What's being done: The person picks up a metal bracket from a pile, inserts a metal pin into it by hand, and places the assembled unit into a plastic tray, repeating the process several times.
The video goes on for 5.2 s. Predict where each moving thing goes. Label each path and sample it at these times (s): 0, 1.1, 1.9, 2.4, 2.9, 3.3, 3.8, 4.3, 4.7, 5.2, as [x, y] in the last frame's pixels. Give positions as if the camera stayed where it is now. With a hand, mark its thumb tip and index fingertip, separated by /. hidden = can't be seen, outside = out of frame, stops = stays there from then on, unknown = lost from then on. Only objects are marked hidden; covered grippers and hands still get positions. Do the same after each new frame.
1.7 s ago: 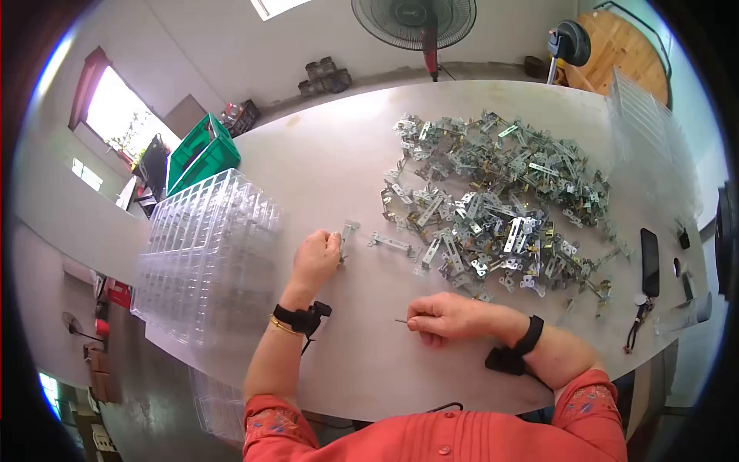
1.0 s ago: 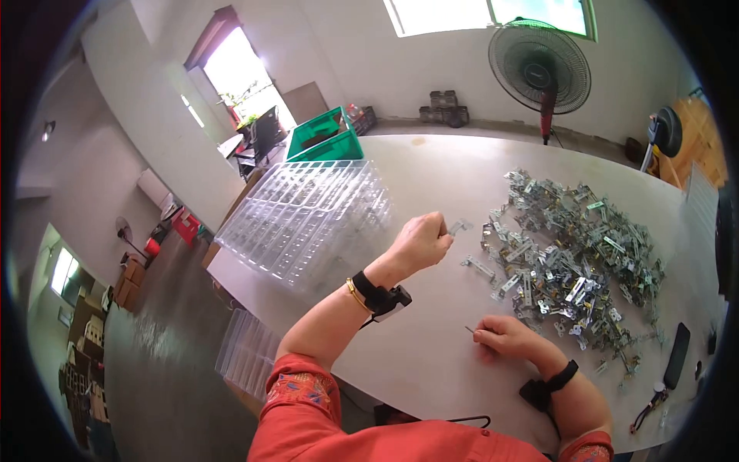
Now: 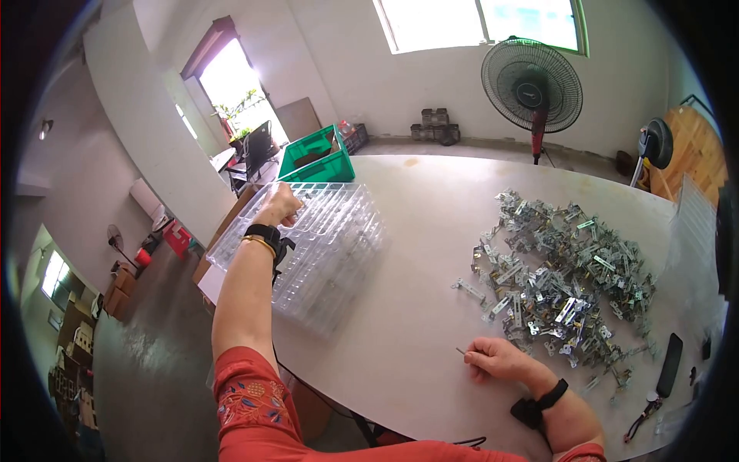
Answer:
slotted metal bracket: [469, 291] [469, 291] [469, 291] [469, 291] [475, 297] [475, 281] [481, 280] [474, 285] [464, 284] [455, 286]
thin metal pin: [463, 352] [462, 352] [462, 352] [462, 352] [460, 354] [458, 356] [452, 366] [451, 374] [450, 378] [467, 282]
left hand: [301, 203]/[292, 203] [302, 207]/[295, 205] [344, 191]/[336, 191] [465, 291]/[471, 281] [469, 299]/[468, 294] [476, 284]/[475, 285] [479, 283]/[484, 284] [474, 282]/[482, 281] [463, 279]/[470, 281] [462, 268]/[465, 283]
right hand: [467, 356]/[467, 363] [467, 356]/[467, 363] [466, 356]/[467, 364] [467, 355]/[467, 363] [464, 358]/[466, 364] [463, 360]/[463, 366] [459, 367]/[461, 369] [460, 376]/[461, 376] [455, 381]/[461, 379] [468, 294]/[470, 294]

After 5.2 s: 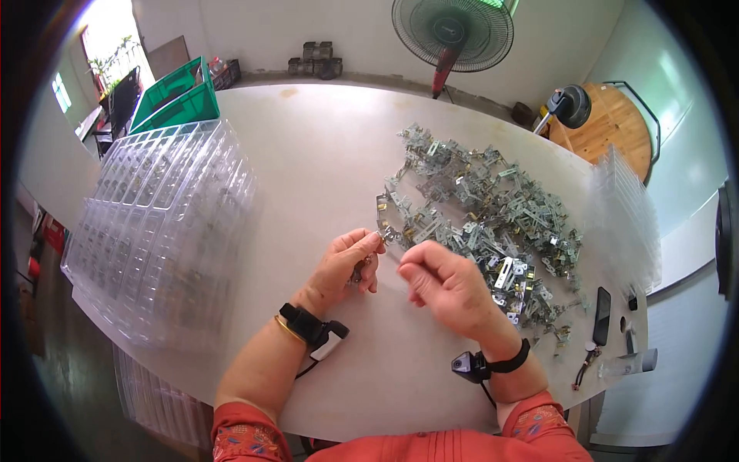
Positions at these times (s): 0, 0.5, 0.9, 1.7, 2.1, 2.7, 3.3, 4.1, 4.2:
slotted metal bracket: [367, 256] [376, 261] [378, 261] [404, 294] [395, 283] [397, 284] [402, 290] [410, 315] [410, 317]
thin metal pin: [395, 260] [408, 249] [410, 253] [421, 290] [444, 277] [428, 281] [429, 286] [434, 296] [436, 294]
left hand: [375, 232]/[380, 251] [383, 238]/[386, 257] [386, 243]/[385, 258] [415, 293]/[405, 298] [406, 268]/[403, 284] [406, 265]/[403, 282] [410, 275]/[400, 286] [423, 308]/[407, 315] [423, 312]/[408, 318]
right hand: [400, 278]/[401, 276] [419, 258]/[421, 250] [418, 259]/[419, 247] [428, 294]/[431, 296] [448, 279]/[446, 284] [433, 289]/[435, 293] [435, 293]/[435, 297] [436, 298]/[432, 306] [441, 294]/[439, 299]

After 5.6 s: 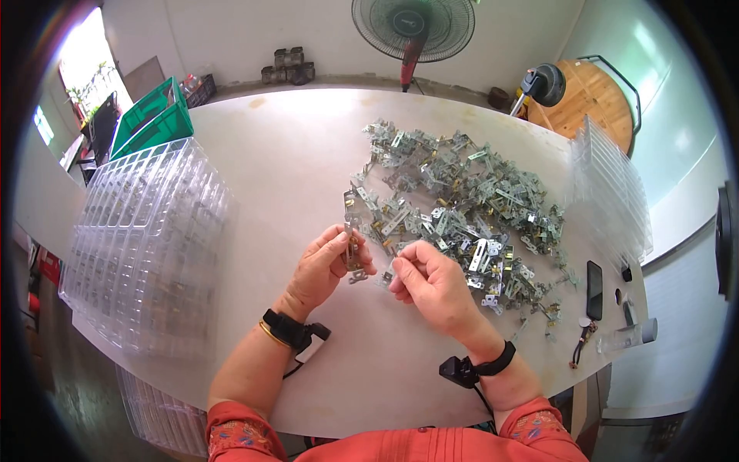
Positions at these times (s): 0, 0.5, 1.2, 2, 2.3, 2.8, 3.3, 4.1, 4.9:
slotted metal bracket: [353, 254] [354, 259] [361, 265] [371, 279] [357, 252] [360, 257] [367, 266] [397, 260] [397, 257]
thin metal pin: [391, 260] [385, 247] [386, 253] [404, 242] [394, 244] [393, 249] [397, 252] [398, 240] [414, 230]
left hand: [342, 233]/[359, 236] [354, 241]/[365, 248] [362, 250]/[369, 254] [378, 271]/[381, 275] [352, 242]/[364, 249] [356, 247]/[365, 251] [366, 260]/[374, 263] [387, 279]/[387, 272] [375, 265]/[389, 268]
right hand: [397, 264]/[397, 270] [390, 253]/[394, 255] [392, 257]/[396, 251] [408, 243]/[413, 247] [403, 249]/[407, 252] [403, 255]/[406, 257] [406, 254]/[401, 252] [404, 247]/[403, 242] [420, 234]/[417, 237]

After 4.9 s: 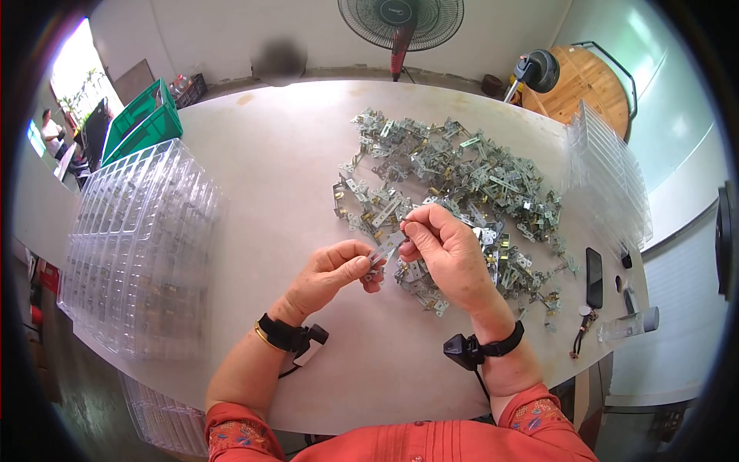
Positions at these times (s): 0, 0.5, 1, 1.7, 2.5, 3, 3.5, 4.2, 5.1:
slotted metal bracket: [387, 249] [374, 235] [364, 251] [316, 205] [304, 220] [302, 215] [308, 191] [90, 277] hidden
thin metal pin: [403, 221] [390, 233] [381, 253] [341, 294] [334, 313] stops
left hand: [364, 259]/[380, 261] [366, 254]/[371, 244] [369, 258]/[364, 242] [309, 213]/[311, 211] [300, 216]/[297, 223] [306, 222]/[291, 221] [306, 204]/[295, 203] [95, 278]/[91, 280] [106, 275]/[95, 278]
right hand: [409, 225]/[406, 228] [403, 241]/[398, 231] [391, 260]/[394, 258] [354, 299]/[355, 298] [344, 316]/[347, 323] stops

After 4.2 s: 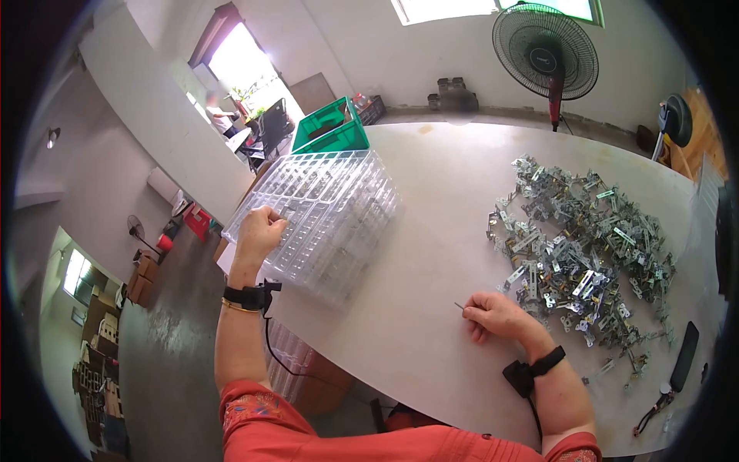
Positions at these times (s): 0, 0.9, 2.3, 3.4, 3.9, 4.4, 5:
slotted metal bracket: hidden hidden [572, 210] [542, 223] [489, 228] [491, 238] [480, 219]
thin metal pin: [461, 307] [460, 307] [454, 338] stops
left hand: [284, 221]/[278, 222] [297, 221]/[286, 220] [564, 217]/[567, 210] [539, 225]/[546, 214] [488, 230]/[478, 229] [498, 245]/[491, 229] [482, 232]/[482, 229]
right hand: [467, 311]/[467, 318] [468, 311]/[466, 318] [465, 342]/[466, 347] stops

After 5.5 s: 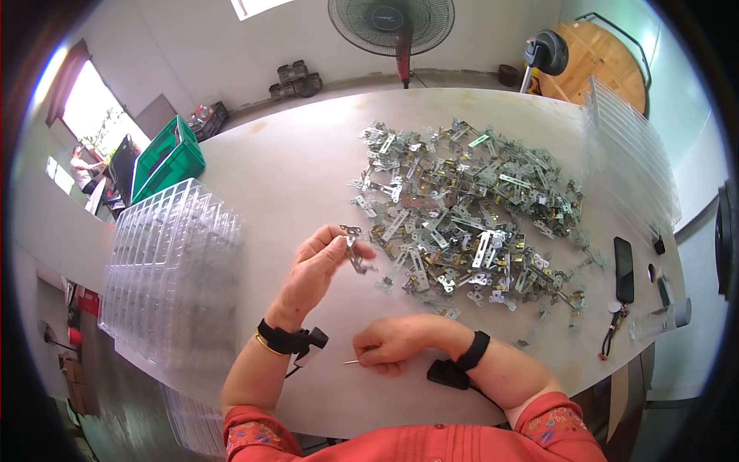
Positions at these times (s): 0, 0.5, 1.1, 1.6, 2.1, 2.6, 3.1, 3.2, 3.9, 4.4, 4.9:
slotted metal bracket: [354, 248] [341, 265] [333, 232] [344, 231] [331, 209] [347, 254] [360, 268] [362, 269] [371, 283] [373, 287] [381, 298]
thin metal pin: [352, 362] [353, 364] [314, 412] [305, 426] [303, 410] [338, 342] [379, 259] [382, 258] [387, 267] [384, 272] [401, 256]
left hand: [341, 240]/[351, 242] [323, 244]/[341, 252] [306, 216]/[331, 221] [319, 215]/[341, 220] [304, 198]/[327, 199] [326, 222]/[359, 229] [356, 245]/[375, 256] [361, 248]/[377, 260] [375, 263]/[384, 269] [389, 274]/[393, 276] [390, 278]/[400, 283]
right hand: [366, 361]/[375, 366] [362, 364]/[373, 367] [325, 416]/[330, 420] [315, 427]/[317, 431] [312, 413]/[312, 419] [342, 398]/[345, 399] [391, 266]/[392, 272] [390, 267]/[393, 271] [396, 275]/[400, 271] [392, 277]/[396, 272] [406, 252]/[411, 261]

